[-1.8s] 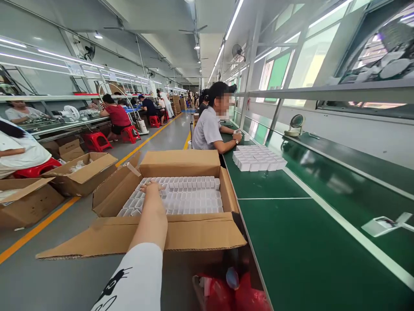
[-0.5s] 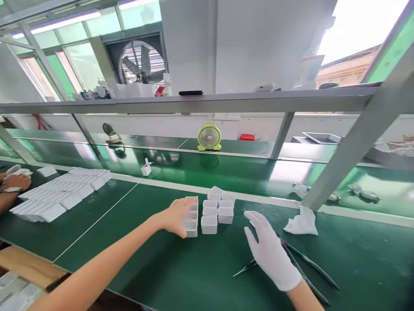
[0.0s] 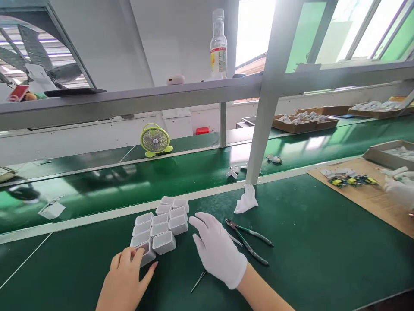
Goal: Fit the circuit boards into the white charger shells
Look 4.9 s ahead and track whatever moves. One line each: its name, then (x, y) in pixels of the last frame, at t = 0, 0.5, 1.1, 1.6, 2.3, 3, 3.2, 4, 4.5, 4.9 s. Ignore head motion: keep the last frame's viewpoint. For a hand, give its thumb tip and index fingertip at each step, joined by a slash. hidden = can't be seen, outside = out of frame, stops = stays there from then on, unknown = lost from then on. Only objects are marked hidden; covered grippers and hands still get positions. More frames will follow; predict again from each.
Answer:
white charger shell: (146, 253) (183, 261) (185, 260) (185, 260) (188, 259) (176, 272) (174, 268) (174, 282) stops
circuit board with white plug: (244, 168) (244, 168) (244, 168) (244, 168) (215, 179) (238, 236) (238, 277) (255, 294) (249, 303) (250, 307)
circuit board with white plug: (234, 172) (234, 172) (204, 182) (194, 208) stops
left hand: (150, 259)/(144, 255) (186, 266)/(190, 268) (184, 272)/(189, 258) (188, 275)/(193, 256) (186, 276)/(194, 259) (186, 276)/(173, 264) (180, 272)/(173, 261) (179, 298)/(180, 254) stops
right hand: (198, 235)/(189, 221) (208, 221)/(203, 210) (213, 195)/(213, 190) (211, 178)/(213, 176) (203, 187)/(204, 177) (202, 246)/(197, 223) (200, 277)/(186, 253) (192, 286)/(190, 247) (192, 304)/(186, 253) (192, 308)/(185, 253)

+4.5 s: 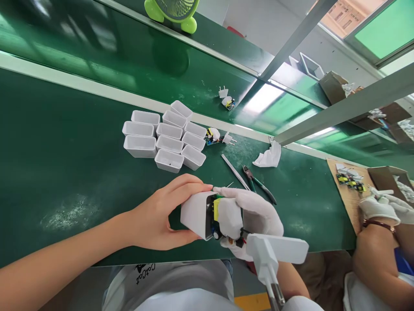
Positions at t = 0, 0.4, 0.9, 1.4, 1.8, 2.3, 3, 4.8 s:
white charger shell: (197, 214) (197, 215) (197, 216) (196, 215) (200, 228) (228, 241) (233, 242) (227, 221)
circuit board with white plug: (224, 219) (224, 220) (223, 223) (223, 222) (215, 237) (210, 233) (212, 225) (238, 218)
left hand: (198, 228)/(215, 192) (199, 228)/(215, 192) (196, 226)/(216, 193) (198, 227)/(215, 191) (195, 250)/(221, 209) outside/(231, 213) (245, 250)/(255, 231) (213, 244)/(224, 214)
right hand: (221, 244)/(237, 202) (217, 246)/(231, 198) (215, 243)/(228, 199) (218, 235)/(227, 198) (219, 249)/(221, 227) (225, 243)/(234, 229) (230, 243)/(224, 237) (233, 234)/(232, 227)

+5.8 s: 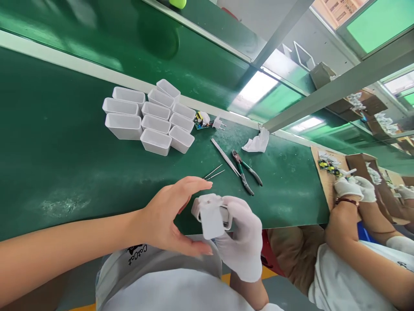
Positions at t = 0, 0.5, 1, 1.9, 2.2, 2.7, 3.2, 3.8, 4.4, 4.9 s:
white charger shell: (217, 216) (216, 214) (214, 210) (214, 214) (214, 213) (213, 213) (212, 213) (216, 210) (213, 212) (212, 204)
circuit board with white plug: (213, 215) (216, 214) (214, 209) (213, 214) (213, 213) (211, 213) (211, 213) (216, 210) (213, 212) (211, 203)
left hand: (211, 252)/(214, 189) (184, 279)/(200, 200) (177, 285)/(197, 200) (179, 294)/(199, 207) (171, 295)/(196, 207) (181, 290)/(199, 205) (182, 293)/(202, 205) (187, 279)/(203, 196) (186, 263)/(195, 193) (187, 251)/(194, 189)
right hand: (214, 219)/(219, 207) (216, 222)/(225, 212) (217, 222)/(225, 208) (216, 220)/(214, 213) (217, 222)/(220, 208) (215, 219)/(218, 203) (214, 219)/(211, 210) (245, 207)/(260, 195) (227, 186)/(224, 193) unknown

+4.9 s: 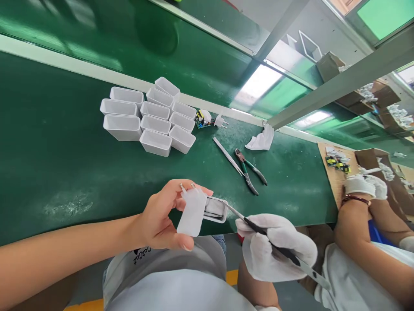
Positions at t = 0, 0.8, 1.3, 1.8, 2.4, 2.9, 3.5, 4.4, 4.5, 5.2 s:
white charger shell: (215, 209) (216, 210) (216, 210) (214, 208) (208, 201) (245, 91) (189, 68) stops
white charger shell: (182, 139) (182, 139) (182, 139) (182, 139) (182, 139) (182, 139) (179, 139) (194, 171) (194, 170) (190, 170)
circuit board with white plug: (214, 209) (215, 211) (215, 212) (213, 210) (205, 201) (249, 77) (192, 49) stops
circuit board with white plug: (204, 118) (204, 118) (204, 118) (204, 118) (204, 118) (204, 118) (204, 118) (222, 129) (221, 130) (223, 207)
metal tweezers: hidden (265, 240) (272, 236) (278, 233) (245, 231) (222, 231) (222, 174) (235, 178) stops
left hand: (189, 259)/(196, 193) (193, 266)/(199, 195) (188, 294)/(200, 200) (189, 275)/(195, 195) (180, 255)/(190, 183) (177, 150)/(173, 138) (177, 154)/(184, 149) (196, 184)/(194, 158) (196, 182)/(194, 158) (199, 180)/(191, 169)

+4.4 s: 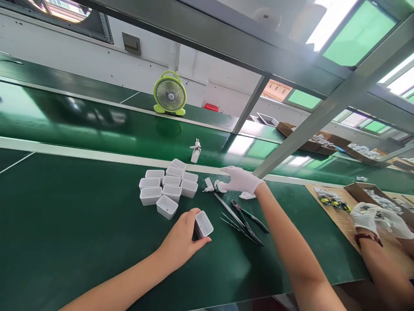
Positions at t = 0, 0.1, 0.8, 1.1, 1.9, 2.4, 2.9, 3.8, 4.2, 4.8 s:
white charger shell: (203, 225) (203, 224) (200, 222) (210, 224) (210, 226) (210, 226) (210, 226) (212, 231) (208, 222) (201, 222)
circuit board with white plug: (219, 187) (219, 187) (227, 248) (233, 225) (228, 225) (228, 227) (227, 227) (222, 233) (207, 222) (200, 220)
left hand: (205, 238)/(202, 213) (205, 237)/(202, 213) (208, 231)/(201, 222) (209, 246)/(207, 223) (206, 240)/(213, 211) (206, 239)/(214, 211) (207, 241)/(214, 213) (210, 249)/(217, 215) (209, 236)/(204, 205) (203, 220)/(206, 214)
right hand: (219, 187)/(216, 171) (219, 191)/(217, 179) (249, 267)/(218, 228) (249, 246)/(229, 212) (228, 257)/(231, 211) (227, 258)/(229, 210) (227, 255)/(231, 211) (224, 255)/(221, 212) (208, 230)/(208, 215) (201, 227)/(203, 218)

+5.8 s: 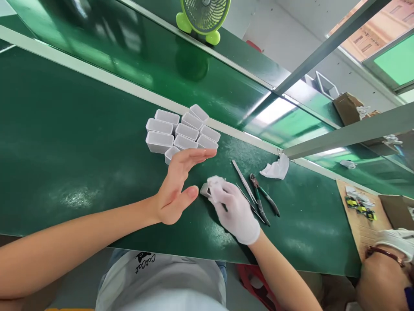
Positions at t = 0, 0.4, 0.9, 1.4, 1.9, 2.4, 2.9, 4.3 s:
white charger shell: (208, 190) (208, 191) (232, 205) (234, 205) (243, 212) (242, 219) (259, 224) (278, 112)
circuit board with white plug: (213, 187) (214, 187) (221, 195) (230, 204) (245, 210) (247, 219) (275, 229) (287, 98)
left hand: (198, 190)/(204, 156) (208, 201)/(215, 165) (220, 214)/(233, 183) (223, 230)/(227, 184) (211, 253)/(223, 216) (212, 294)/(226, 226) (206, 294)/(221, 216) (196, 175)/(207, 165)
right hand: (218, 199)/(210, 190) (217, 198)/(218, 192) (239, 195)/(225, 183) (226, 213)/(245, 205) (221, 221)/(226, 209) (226, 230)/(219, 221) (230, 231)/(213, 228) (269, 151)/(282, 136)

